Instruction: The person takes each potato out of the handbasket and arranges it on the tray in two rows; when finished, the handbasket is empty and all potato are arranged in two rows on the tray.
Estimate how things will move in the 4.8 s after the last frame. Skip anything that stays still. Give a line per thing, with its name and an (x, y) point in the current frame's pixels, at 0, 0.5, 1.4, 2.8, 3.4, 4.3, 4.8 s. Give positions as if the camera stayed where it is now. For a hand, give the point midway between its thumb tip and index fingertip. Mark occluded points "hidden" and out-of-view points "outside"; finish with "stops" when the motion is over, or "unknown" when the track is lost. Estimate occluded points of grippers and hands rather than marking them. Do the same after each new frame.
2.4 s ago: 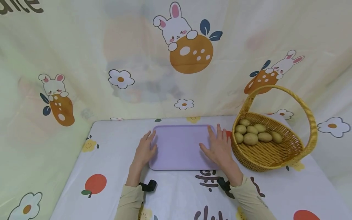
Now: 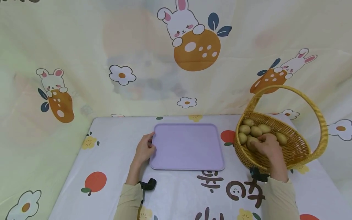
large yellow potato: (252, 144) (254, 140) (223, 128) (171, 136) stops
right hand: (257, 141) (260, 137) (229, 125) (178, 133) (176, 132) (187, 130) (213, 121)

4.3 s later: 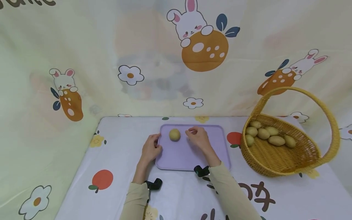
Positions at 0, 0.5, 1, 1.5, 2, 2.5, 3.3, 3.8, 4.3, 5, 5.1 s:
small yellow potato: (249, 140) (249, 140) (249, 140) (249, 140) (250, 140) (251, 132) (232, 124) (207, 130) (193, 133) (185, 135) (185, 135)
right hand: (193, 131) (219, 122) (247, 123) (257, 136) (254, 138) (258, 129) (238, 120) (214, 127) (200, 131) (192, 132) (193, 132)

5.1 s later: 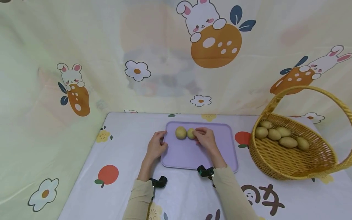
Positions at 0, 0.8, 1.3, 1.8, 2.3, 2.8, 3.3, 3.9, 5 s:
yellow potato: (261, 133) (261, 133) (261, 133) (261, 133) (261, 133) (261, 133) (261, 133) (261, 134) (255, 123)
right hand: (199, 130) (201, 131) (202, 130) (211, 127) (238, 120) (269, 124) (269, 129) (265, 130) (262, 120)

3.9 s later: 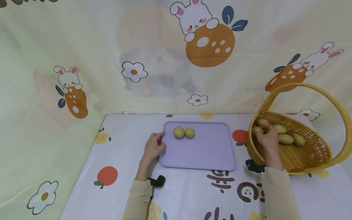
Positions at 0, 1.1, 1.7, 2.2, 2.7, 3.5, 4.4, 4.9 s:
yellow potato: (258, 131) (251, 121) (223, 122) (207, 132) (204, 133) (199, 133) stops
right hand: (262, 128) (257, 118) (230, 120) (214, 129) (210, 129) (208, 129) (209, 129) (214, 125)

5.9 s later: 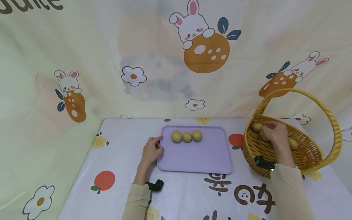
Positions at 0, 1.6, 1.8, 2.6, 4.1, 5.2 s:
yellow potato: (263, 136) hidden (254, 137) (248, 126) (208, 136) (207, 137)

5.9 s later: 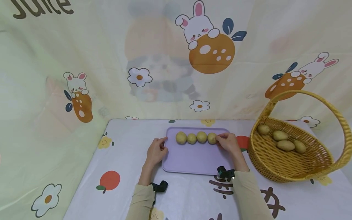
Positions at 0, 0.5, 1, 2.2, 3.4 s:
right hand: (222, 137) (224, 135) (242, 125) (296, 143) unknown

